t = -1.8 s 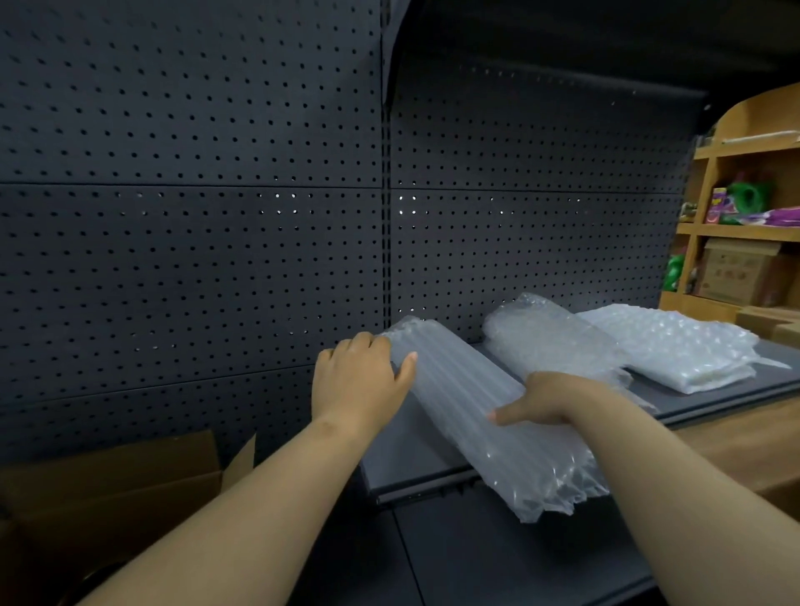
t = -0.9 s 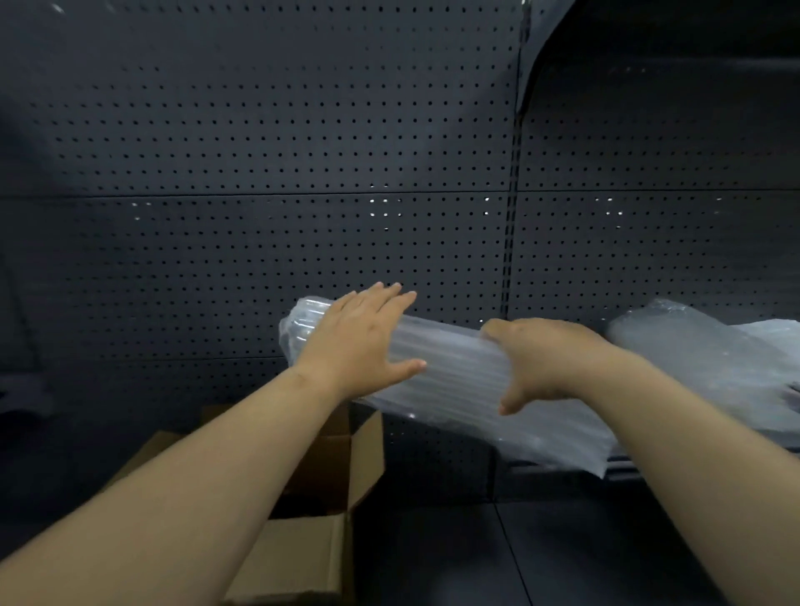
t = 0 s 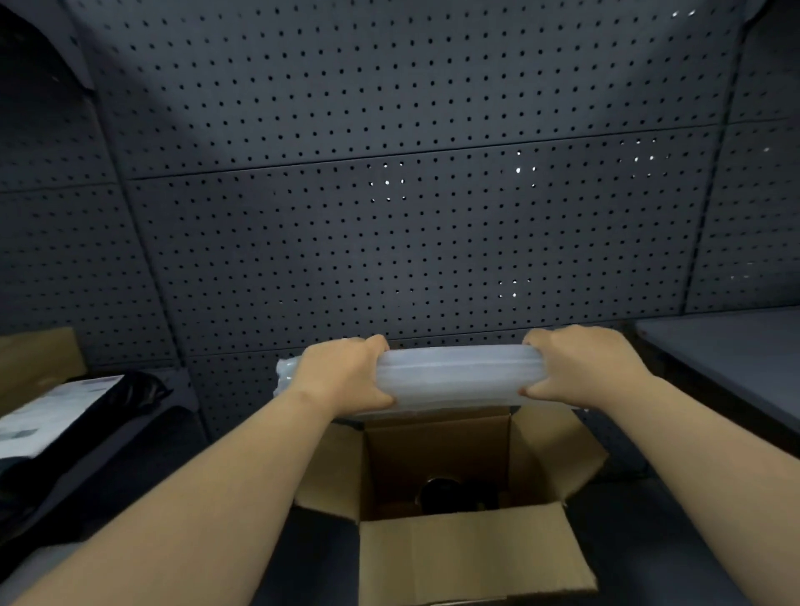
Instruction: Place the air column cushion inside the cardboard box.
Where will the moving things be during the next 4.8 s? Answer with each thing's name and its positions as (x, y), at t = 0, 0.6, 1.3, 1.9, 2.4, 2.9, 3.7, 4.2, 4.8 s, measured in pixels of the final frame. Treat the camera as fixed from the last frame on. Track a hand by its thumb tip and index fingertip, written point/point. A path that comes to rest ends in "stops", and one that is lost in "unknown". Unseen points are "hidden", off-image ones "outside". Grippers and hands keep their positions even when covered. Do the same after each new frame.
clear ribbed air column cushion: (448, 377) (476, 384) (467, 390) (468, 391) (467, 410) (467, 426) (461, 436) (460, 440) (464, 450)
left hand: (395, 385)/(385, 349) (412, 397)/(396, 365) (413, 394)/(386, 375) (423, 404)/(397, 390) (425, 422)/(403, 408) (430, 441)/(410, 428) (436, 448)/(419, 425) (427, 440)/(420, 426) (418, 454)/(422, 441)
right hand: (520, 379)/(528, 350) (532, 385)/(527, 349) (510, 383)/(525, 365) (506, 385)/(529, 387) (506, 406)/(519, 403) (508, 430)/(516, 394) (505, 448)/(495, 411) (508, 467)/(490, 418) (494, 453)/(486, 438)

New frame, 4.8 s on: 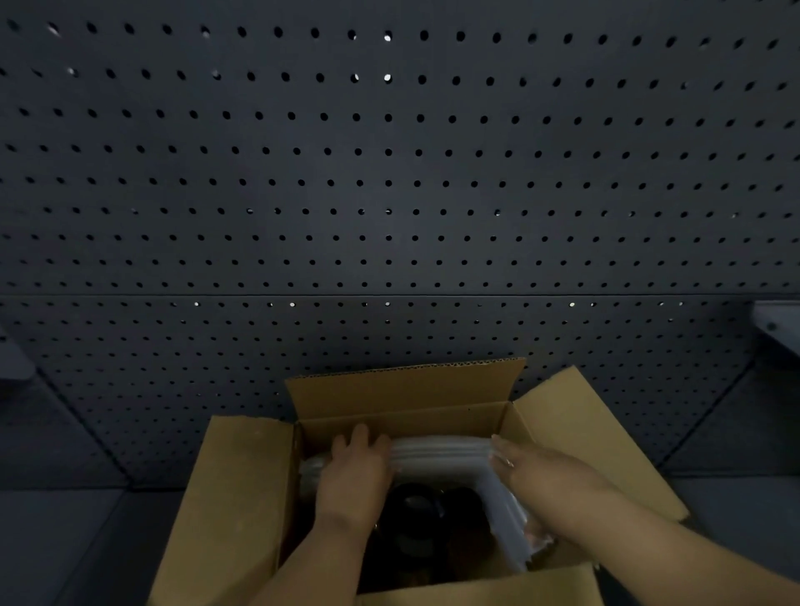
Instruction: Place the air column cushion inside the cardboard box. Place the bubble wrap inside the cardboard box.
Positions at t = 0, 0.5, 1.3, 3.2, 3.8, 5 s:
clear ribbed air column cushion: (448, 459) (441, 461) (436, 463) (437, 471) outside outside
left hand: (381, 458)/(387, 435) (381, 463)/(383, 445) (361, 469)/(385, 450) (370, 469)/(380, 461) (396, 436)/(384, 437) outside/(688, 411)
right hand: (492, 472)/(480, 439) (512, 492)/(501, 430) (505, 470)/(496, 433) (492, 466)/(479, 439) (488, 461)/(467, 433) outside

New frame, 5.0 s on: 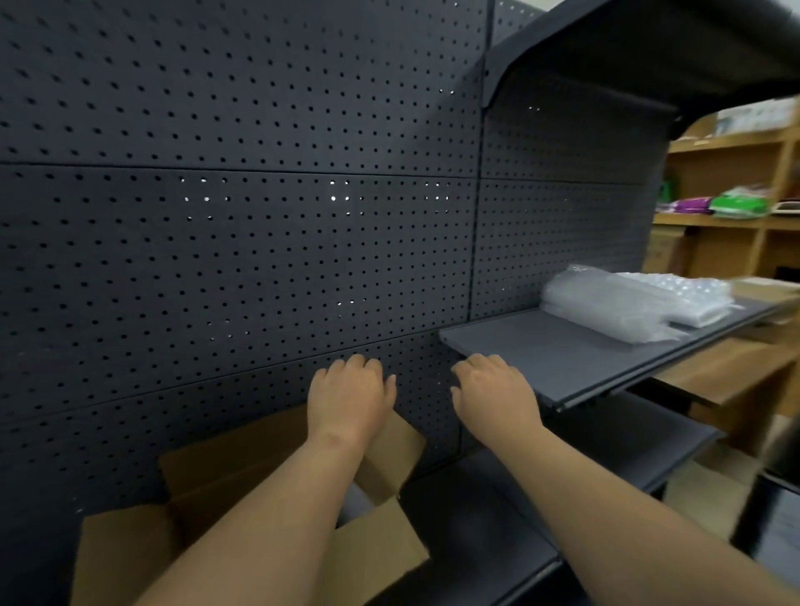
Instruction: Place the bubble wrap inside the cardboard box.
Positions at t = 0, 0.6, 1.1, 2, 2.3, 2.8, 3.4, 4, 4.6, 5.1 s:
folded clear bubble wrap: (604, 300) (604, 300) (604, 300) (604, 300) (604, 300) (605, 289) (600, 267) (498, 280) (366, 353) (323, 401)
left hand: (391, 367)/(373, 371) (515, 323)/(489, 332) (554, 307)/(529, 315) (536, 301)/(514, 306) (542, 296)/(521, 302) (552, 293)/(533, 300) (543, 291)/(522, 297) (447, 314)/(427, 325) (278, 394)/(257, 406) (231, 447)/(206, 455)
right hand: (449, 378)/(451, 364) (593, 318)/(595, 303) (615, 304)/(615, 293) (600, 300)/(610, 286) (593, 301)/(609, 286) (609, 309)/(612, 307) (626, 278)/(615, 277) (527, 295)/(513, 283) (414, 375)/(396, 353) (375, 412)/(353, 394)

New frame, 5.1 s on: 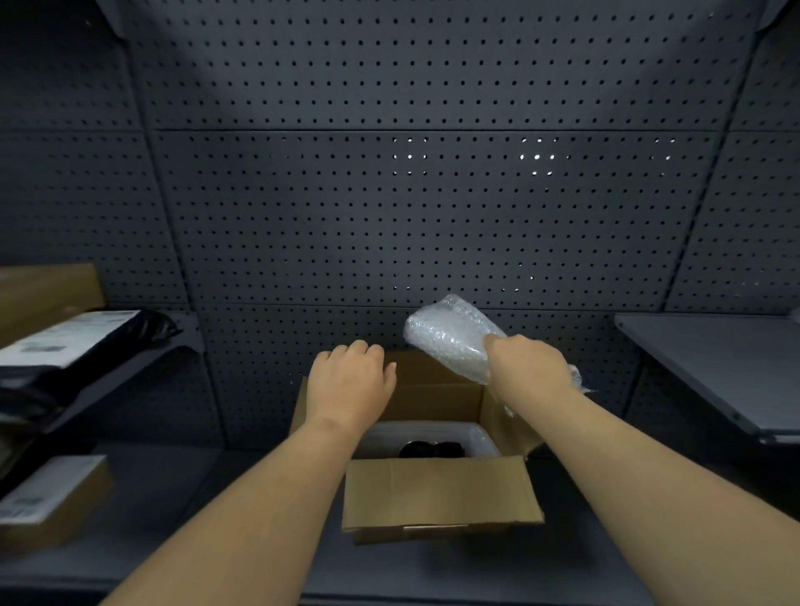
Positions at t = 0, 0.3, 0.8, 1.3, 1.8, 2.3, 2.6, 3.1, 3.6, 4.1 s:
folded clear bubble wrap: (469, 344) (423, 359) (343, 349) (343, 349) (370, 345) (387, 372) (397, 397) (388, 404) (386, 416) (385, 419)
left hand: (393, 355)/(376, 356) (370, 366)/(360, 331) (320, 365)/(325, 316) (324, 354)/(333, 342) (340, 348)/(350, 335) (362, 361)/(371, 352) (372, 384)/(376, 380) (364, 385)/(373, 382) (356, 383)/(366, 375) (371, 391)/(374, 390)
right hand: (515, 367)/(498, 346) (464, 374)/(445, 357) (371, 361)/(361, 343) (358, 349)/(349, 327) (390, 345)/(391, 326) (411, 362)/(402, 353) (420, 383)/(409, 379) (412, 391)/(408, 390) (396, 401)/(398, 400) (399, 402)/(401, 402)

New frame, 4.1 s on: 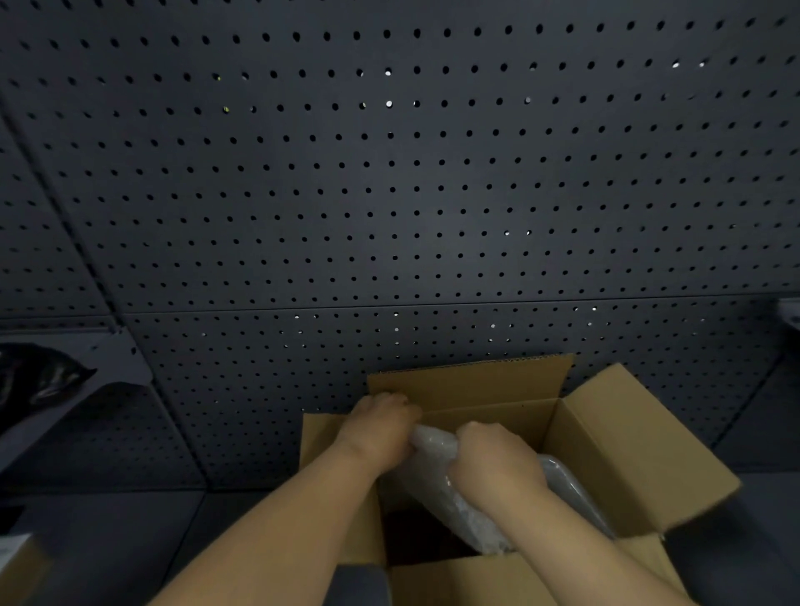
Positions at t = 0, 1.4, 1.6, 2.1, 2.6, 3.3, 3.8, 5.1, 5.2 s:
folded clear bubble wrap: (438, 479) (420, 462) (413, 480) (403, 494) (402, 491) (393, 499) (410, 517) (417, 530) (417, 532)
left hand: (409, 429)/(411, 423) (386, 449)/(398, 427) (366, 464)/(372, 448) (377, 478)/(370, 465) (386, 483)/(386, 473) (384, 489)/(380, 451) (386, 488)/(382, 450) stops
right hand: (461, 458)/(460, 452) (425, 428)/(452, 405) (412, 430)/(431, 395) (393, 448)/(410, 408) (405, 445)/(406, 421) (402, 494)/(390, 442) (406, 536)/(382, 458) (412, 510)/(393, 504) (419, 512)/(397, 501)

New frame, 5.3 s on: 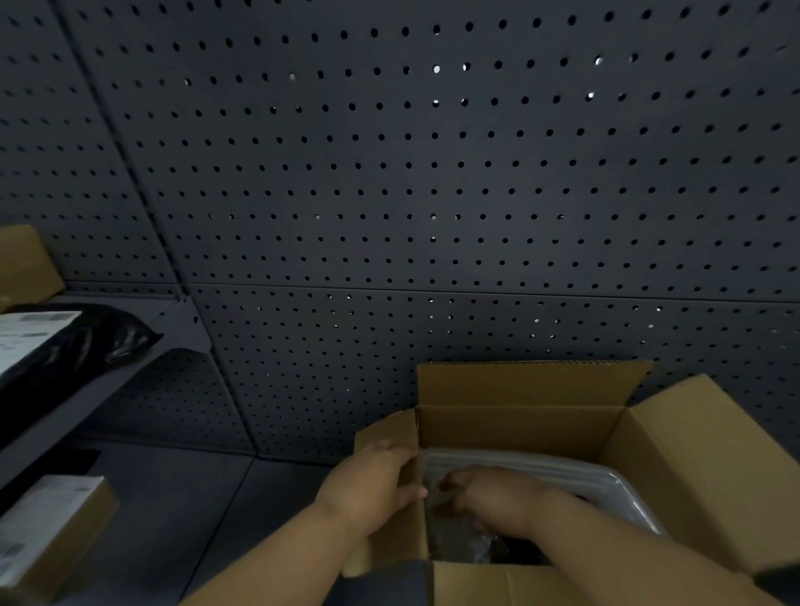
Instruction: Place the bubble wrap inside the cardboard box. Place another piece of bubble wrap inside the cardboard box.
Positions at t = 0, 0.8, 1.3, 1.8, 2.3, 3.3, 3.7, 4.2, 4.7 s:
left hand: (431, 480)/(427, 435) (427, 478)/(430, 448) (420, 477)/(427, 425) (415, 467)/(433, 436) (417, 473)/(420, 429) (616, 429)/(574, 419) outside/(791, 395) outside outside
right hand: (440, 516)/(430, 488) (435, 496)/(435, 480) (419, 500)/(427, 475) (418, 507)/(425, 471) (427, 508)/(435, 471) (694, 464)/(675, 427) outside outside outside

